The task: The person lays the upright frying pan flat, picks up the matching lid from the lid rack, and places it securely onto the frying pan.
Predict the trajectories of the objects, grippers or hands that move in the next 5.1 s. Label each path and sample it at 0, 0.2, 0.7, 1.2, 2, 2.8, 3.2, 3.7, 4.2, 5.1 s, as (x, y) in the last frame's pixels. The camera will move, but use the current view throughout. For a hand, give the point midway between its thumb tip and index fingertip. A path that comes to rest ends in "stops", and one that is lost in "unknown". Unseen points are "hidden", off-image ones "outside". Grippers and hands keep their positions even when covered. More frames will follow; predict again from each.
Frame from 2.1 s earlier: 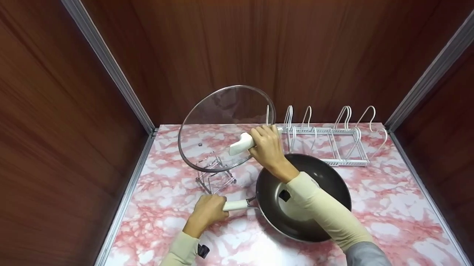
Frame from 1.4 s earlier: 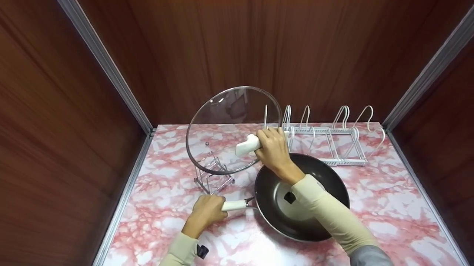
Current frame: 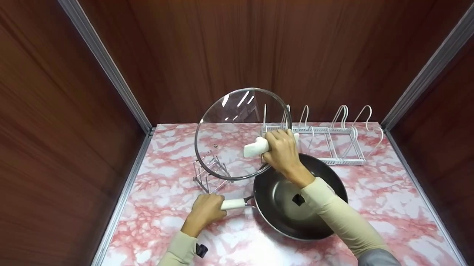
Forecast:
glass lid with white handle: (243, 134) (244, 135) (247, 138) (250, 142) (257, 147) (263, 153) (267, 156) (271, 160) (274, 164) (282, 169)
right hand: (272, 142) (272, 142) (274, 144) (279, 148) (285, 152) (290, 158) (293, 160) (297, 164) (301, 167) (306, 171)

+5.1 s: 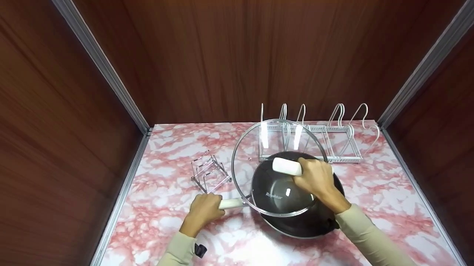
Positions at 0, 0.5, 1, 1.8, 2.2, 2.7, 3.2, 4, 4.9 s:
glass lid with white handle: (280, 168) (285, 172) (288, 177) (291, 185) (292, 187) (293, 189) (295, 192) (295, 194) hidden
right hand: (304, 169) (308, 172) (311, 175) (313, 181) (314, 183) (314, 184) (316, 186) (316, 188) unknown

